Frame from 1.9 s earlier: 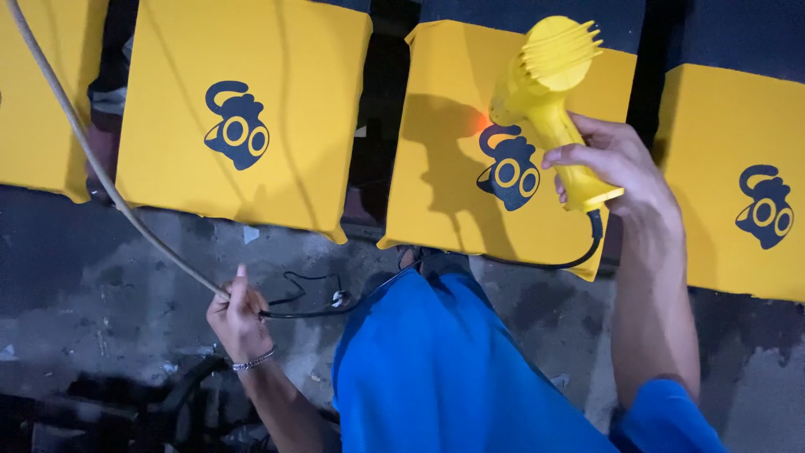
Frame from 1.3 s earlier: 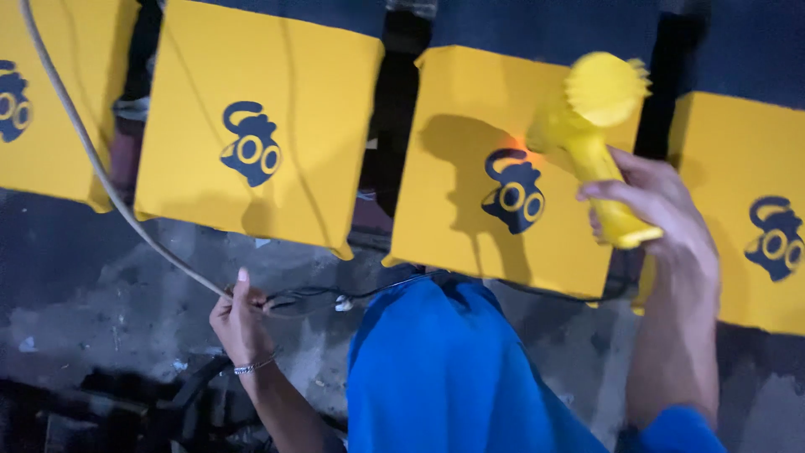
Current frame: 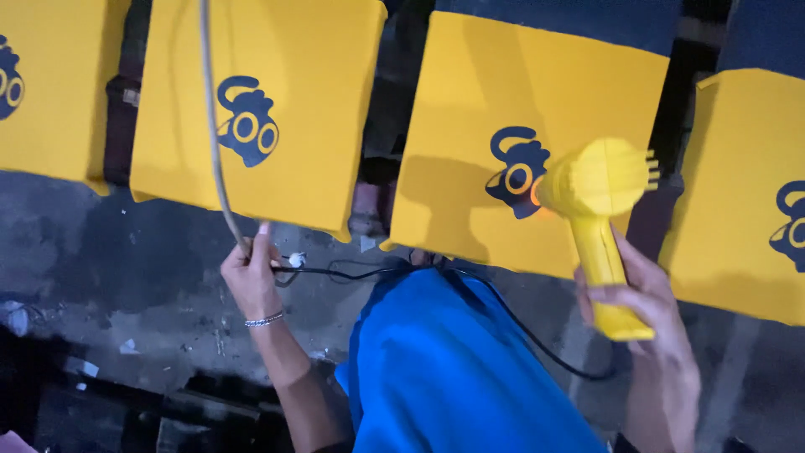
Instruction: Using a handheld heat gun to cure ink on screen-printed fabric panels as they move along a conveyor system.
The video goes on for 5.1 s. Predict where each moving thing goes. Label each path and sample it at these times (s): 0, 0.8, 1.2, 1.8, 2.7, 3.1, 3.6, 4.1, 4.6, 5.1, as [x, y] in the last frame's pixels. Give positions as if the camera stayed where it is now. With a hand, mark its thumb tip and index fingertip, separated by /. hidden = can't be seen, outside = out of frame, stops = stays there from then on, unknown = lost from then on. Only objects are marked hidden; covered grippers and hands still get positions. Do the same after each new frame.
yellow heat gun: [594, 214] [581, 231] [564, 212] [545, 203] [562, 190] [570, 199] [606, 196] [606, 229] [599, 180] [594, 145]
grey power cable: [211, 128] [282, 98] [286, 100] [279, 98] [293, 54] [281, 20] [289, 11] [281, 11] [287, 24] [285, 34]
left hand: [265, 227]/[274, 257] [325, 199]/[315, 229] [331, 191]/[325, 228] [327, 191]/[323, 225] [332, 197]/[321, 228] [331, 196]/[322, 228] [327, 195]/[325, 224] [330, 195]/[321, 228] stops
right hand: [589, 295]/[582, 221] [582, 309]/[567, 244] [565, 294]/[562, 218] [553, 287]/[545, 211] [573, 267]/[565, 196] [579, 277]/[575, 202] [599, 274]/[602, 203] [618, 311]/[609, 235] [613, 258]/[599, 192] [591, 221]/[588, 157]

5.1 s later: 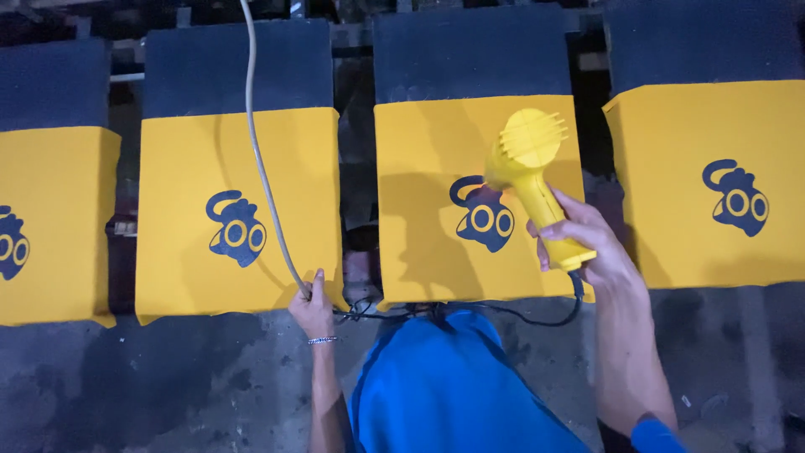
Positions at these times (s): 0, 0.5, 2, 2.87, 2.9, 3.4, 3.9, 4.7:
yellow heat gun: [528, 176] [516, 190] [500, 157] [497, 161] [493, 163] [281, 235] [179, 242] [132, 242]
grey power cable: [257, 150] [259, 157] [258, 165] [258, 167] [256, 165] [102, 177] [20, 216] [61, 185]
left hand: [323, 274]/[321, 306] [325, 272]/[323, 304] [323, 270]/[322, 304] [319, 276]/[312, 305] [319, 278]/[312, 306] [139, 309]/[143, 335] [41, 298]/[43, 331] [56, 282]/[59, 317]
right hand: [546, 237]/[528, 186] [549, 249]/[521, 199] [528, 214]/[506, 164] [532, 218]/[499, 188] [530, 220]/[498, 194] [305, 293]/[301, 268] [176, 302]/[196, 256] [124, 304]/[154, 244]

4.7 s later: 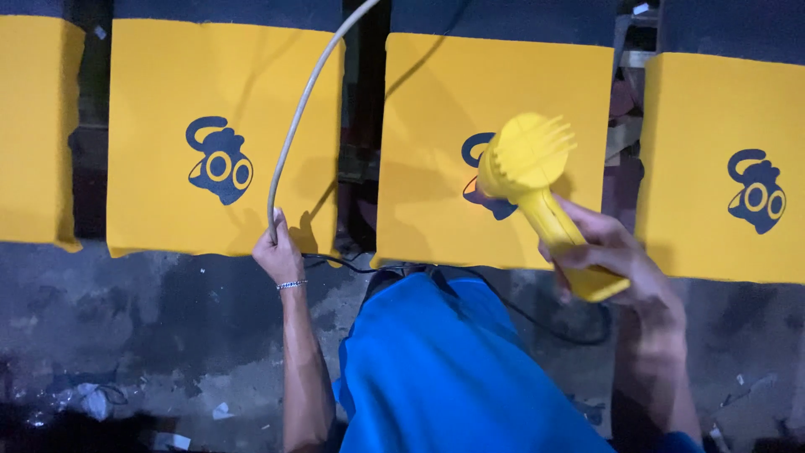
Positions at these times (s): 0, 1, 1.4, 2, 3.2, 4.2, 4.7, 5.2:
yellow heat gun: [533, 191] [560, 225] [577, 219] [583, 228] [555, 149] [577, 139] [581, 191] [570, 198]
grey power cable: [301, 103] [308, 93] [295, 96] [300, 93] [304, 91] [317, 58] [318, 60] [314, 67]
right hand: [559, 263]/[533, 194] [596, 290]/[545, 244] [608, 288]/[568, 239] [616, 299]/[568, 246] [569, 224]/[547, 162] [580, 211]/[564, 156] [612, 266]/[575, 210] [601, 274]/[564, 207]

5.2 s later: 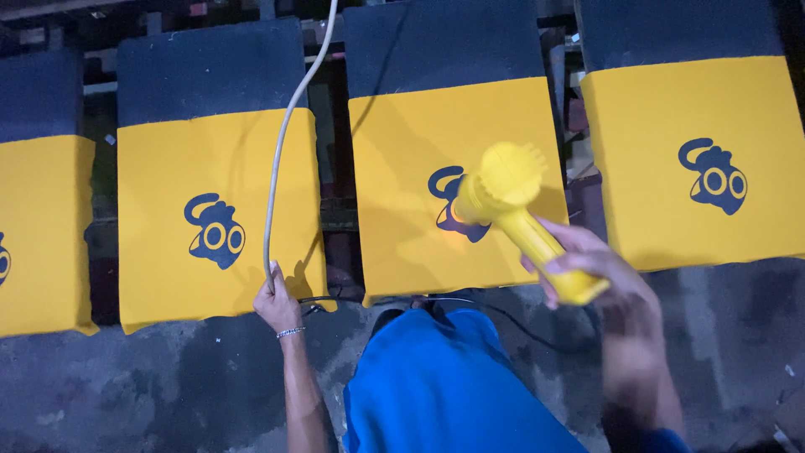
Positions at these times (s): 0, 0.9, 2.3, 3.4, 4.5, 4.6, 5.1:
yellow heat gun: [511, 208] [469, 173] [492, 147] [190, 269] [133, 258] [144, 264] [122, 269]
grey power cable: [282, 136] [286, 138] [291, 125] outside [73, 166] [65, 167] [75, 159]
left hand: [276, 265]/[284, 303] [281, 266]/[288, 301] [286, 267]/[290, 263] outside [40, 285]/[46, 319] [38, 286]/[42, 320] [28, 286]/[43, 319]
right hand: [548, 270]/[512, 216] [503, 233]/[475, 181] [533, 199]/[509, 209] [189, 333]/[202, 292] [126, 328]/[140, 276] [140, 329]/[148, 278] [123, 330]/[128, 278]

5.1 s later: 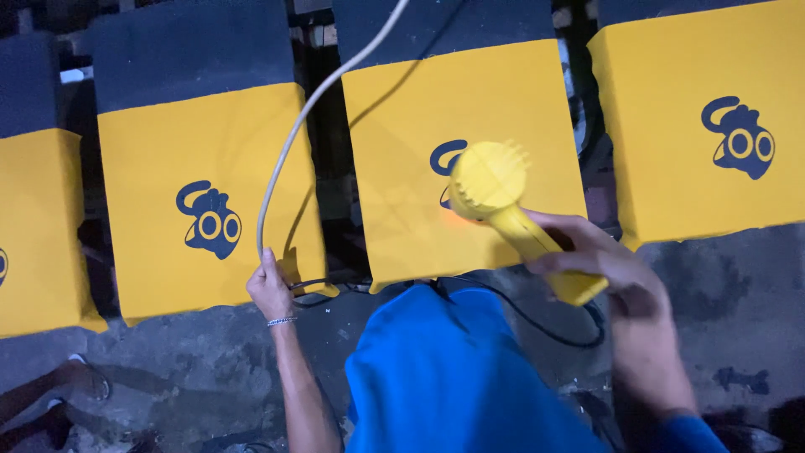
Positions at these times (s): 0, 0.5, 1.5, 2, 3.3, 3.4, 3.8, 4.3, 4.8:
yellow heat gun: [501, 209] [490, 185] [497, 159] [522, 200] [539, 194] [541, 186] [529, 155] [513, 132] [502, 154]
grey power cable: [304, 112] [299, 119] [319, 98] [334, 78] [329, 83] [324, 92] [325, 85] [320, 94] [322, 93]
right hand: [527, 272]/[497, 220] [511, 249]/[488, 191] [515, 219]/[491, 178] [555, 259]/[518, 214] [571, 253]/[536, 211] [570, 246]/[537, 206] [554, 210]/[524, 179] [527, 195]/[501, 155] [528, 214]/[495, 165]

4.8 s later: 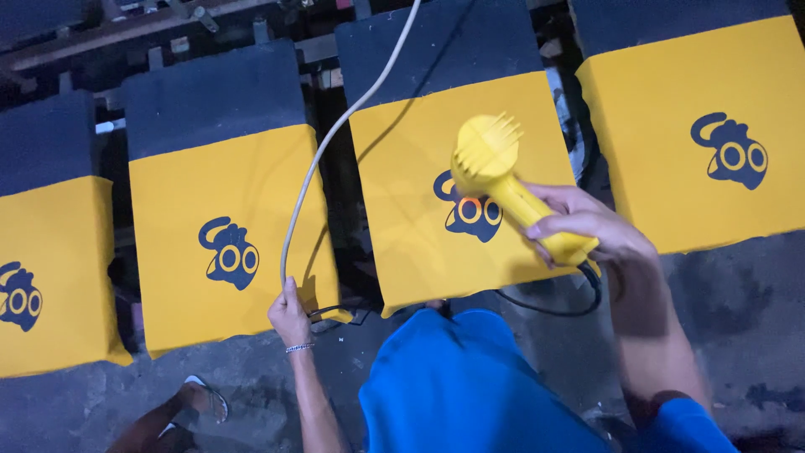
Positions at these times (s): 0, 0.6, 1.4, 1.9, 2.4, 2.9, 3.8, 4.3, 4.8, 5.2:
yellow heat gun: [498, 180] [472, 181] [481, 159] [522, 139] [308, 267] [210, 278] [185, 296] [155, 263] [159, 285] [169, 296]
grey power cable: [331, 132] [333, 139] [334, 136] [338, 126] [226, 158] [104, 190] [132, 199] [84, 203] [105, 195] [93, 203]
left hand: [293, 278]/[300, 314] [297, 277]/[301, 314] [296, 279]/[300, 315] [297, 281]/[298, 309] [136, 342]/[153, 366] [35, 340]/[37, 374] [45, 320]/[51, 355] [41, 312]/[44, 349] [34, 312]/[36, 350] [41, 312]/[42, 350]
right hand: [526, 234]/[493, 190] [500, 236]/[467, 188] [509, 216]/[480, 174] [550, 203]/[530, 183] [333, 326]/[330, 304] [212, 340]/[226, 301] [180, 363]/[197, 301] [146, 327]/[171, 278] [154, 353]/[172, 290] [166, 363]/[182, 302]

